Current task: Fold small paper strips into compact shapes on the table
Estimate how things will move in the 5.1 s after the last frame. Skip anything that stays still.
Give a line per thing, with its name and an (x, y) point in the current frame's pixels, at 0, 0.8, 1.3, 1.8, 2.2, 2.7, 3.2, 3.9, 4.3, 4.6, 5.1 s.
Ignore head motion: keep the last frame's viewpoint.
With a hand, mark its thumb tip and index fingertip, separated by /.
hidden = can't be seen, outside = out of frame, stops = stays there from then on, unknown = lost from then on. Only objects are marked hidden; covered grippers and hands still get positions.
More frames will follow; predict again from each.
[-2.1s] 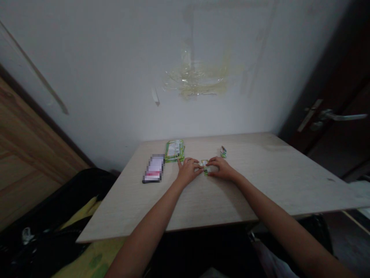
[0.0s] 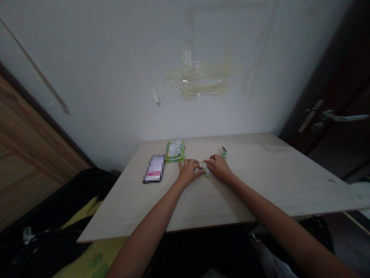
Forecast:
small green and white folded paper: (204, 168) (204, 168) (205, 168) (205, 169) (204, 169) (204, 168) (204, 170) (213, 153) (206, 161) (206, 162) (204, 165)
left hand: (204, 172)/(202, 170) (204, 172)/(202, 170) (203, 171)/(202, 169) (203, 171)/(202, 167) (201, 171)/(199, 166) (201, 172)/(200, 165) (201, 171)/(202, 164) (199, 165)/(197, 157) (199, 166)/(198, 157) (200, 167)/(201, 162) (202, 168)/(202, 164)
right hand: (208, 165)/(204, 161) (206, 168)/(206, 163) (206, 174)/(205, 163) (207, 176)/(205, 164) (208, 173)/(205, 165) (208, 170)/(207, 160) (209, 164)/(209, 164) (217, 155)/(215, 153) (209, 167)/(206, 164) (209, 168)/(205, 166) (211, 168)/(205, 167)

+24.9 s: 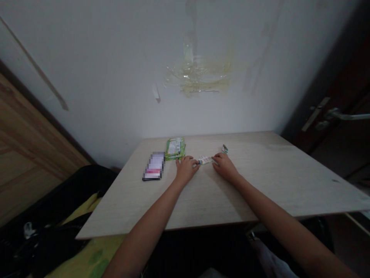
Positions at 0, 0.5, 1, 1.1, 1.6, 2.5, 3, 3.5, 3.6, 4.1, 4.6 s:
right hand: (214, 163)/(210, 159) (212, 165)/(208, 163) (211, 166)/(208, 164) (211, 166)/(207, 163) (211, 166)/(207, 163) (207, 165)/(207, 166) (207, 164)/(207, 165) (208, 166)/(208, 164) (209, 165)/(208, 164) (210, 162)/(208, 162) (210, 161)/(208, 161)

